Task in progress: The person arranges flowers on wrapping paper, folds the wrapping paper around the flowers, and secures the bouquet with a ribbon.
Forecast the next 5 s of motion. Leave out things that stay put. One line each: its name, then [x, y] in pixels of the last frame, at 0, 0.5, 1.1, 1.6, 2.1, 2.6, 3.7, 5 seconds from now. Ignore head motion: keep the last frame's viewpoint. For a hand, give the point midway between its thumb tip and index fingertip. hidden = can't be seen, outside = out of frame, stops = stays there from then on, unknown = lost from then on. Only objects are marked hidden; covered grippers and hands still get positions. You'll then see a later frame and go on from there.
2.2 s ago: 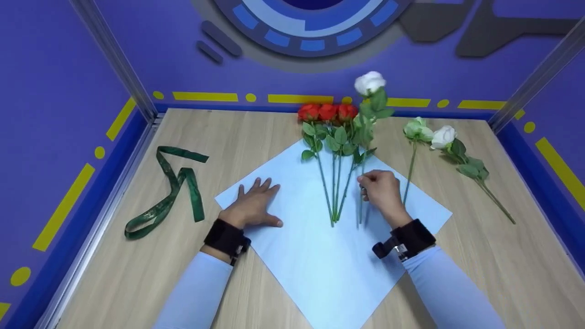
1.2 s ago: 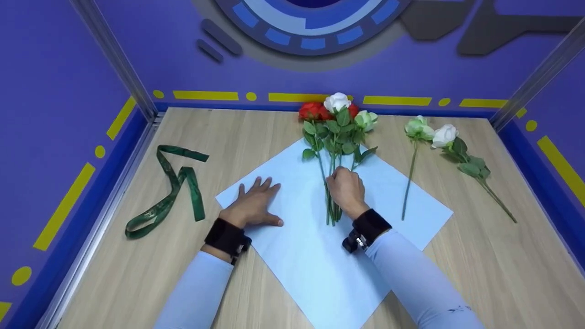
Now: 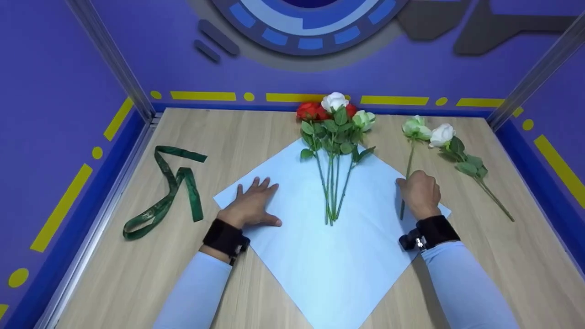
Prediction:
pale green rose with bare stem: [410, 158] [413, 156] [372, 136] [350, 147] [346, 150] stops
right hand: [406, 189] [416, 188] [374, 173] [348, 179] [342, 184] [345, 182] [385, 179] [472, 191]

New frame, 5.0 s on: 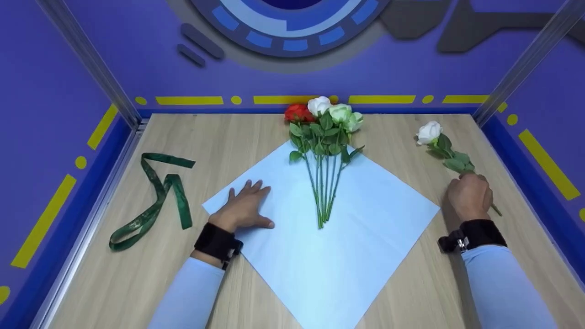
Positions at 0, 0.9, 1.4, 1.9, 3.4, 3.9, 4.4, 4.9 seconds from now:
white rose with leafy stem: [457, 163] [448, 165] [395, 150] [333, 137] [330, 143] stops
right hand: [460, 187] [460, 195] [400, 177] [339, 159] [334, 170] [360, 189] [381, 227] [385, 237]

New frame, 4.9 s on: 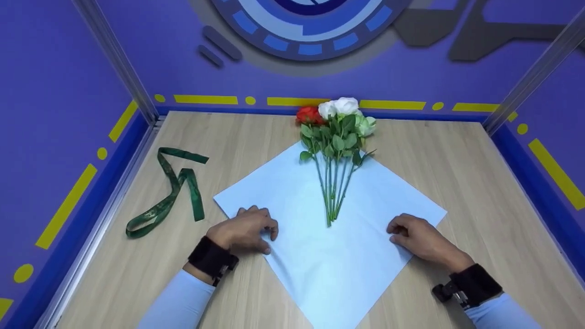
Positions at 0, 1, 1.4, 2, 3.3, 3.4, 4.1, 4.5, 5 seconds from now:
blue and pink wrapping paper: [330, 224] [331, 209] [332, 196] stops
left hand: [274, 251] [281, 220] [277, 216] [266, 218] [249, 216] [250, 210] [316, 226] stops
right hand: [392, 238] [402, 235] [406, 222] [411, 230] [414, 233] [414, 233] [420, 235] [374, 232] [350, 249]

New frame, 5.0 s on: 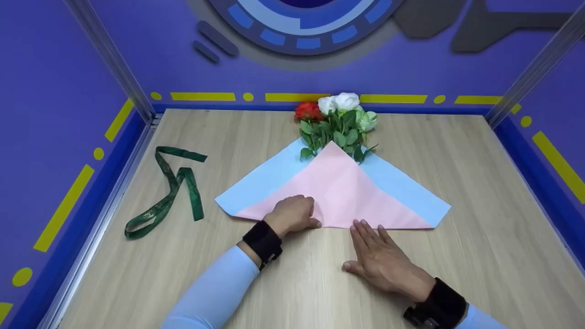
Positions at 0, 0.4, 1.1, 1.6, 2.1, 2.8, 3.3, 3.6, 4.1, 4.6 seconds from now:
left hand: [317, 224] [318, 224] [318, 224] [275, 223] unknown
right hand: [352, 246] [394, 246] [348, 241] [342, 245] stops

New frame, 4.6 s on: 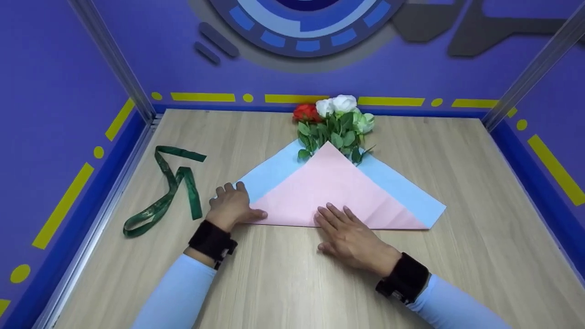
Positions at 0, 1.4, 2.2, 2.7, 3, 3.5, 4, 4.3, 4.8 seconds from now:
blue and pink wrapping paper: [329, 191] [334, 188] [335, 188] [345, 188] [348, 188] stops
left hand: [256, 204] [261, 184] [301, 204] [318, 204] [321, 203] [331, 201] [335, 203] stops
right hand: [322, 234] [324, 235] [324, 234] [328, 232] [337, 232] [335, 237] stops

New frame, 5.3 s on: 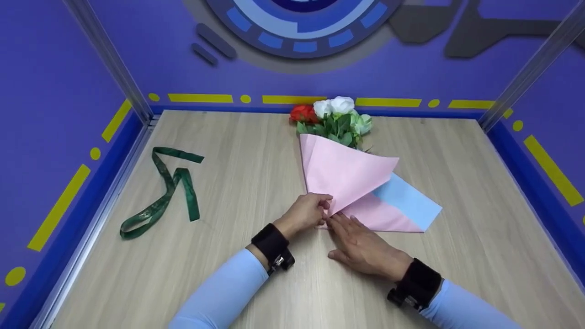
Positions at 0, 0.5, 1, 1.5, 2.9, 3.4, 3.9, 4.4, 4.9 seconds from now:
left hand: [331, 207] [333, 212] [334, 211] [323, 215] [317, 225] [320, 220] [321, 214] [320, 209] [320, 200]
right hand: [333, 238] [337, 244] [338, 241] [337, 238] [326, 246] stops

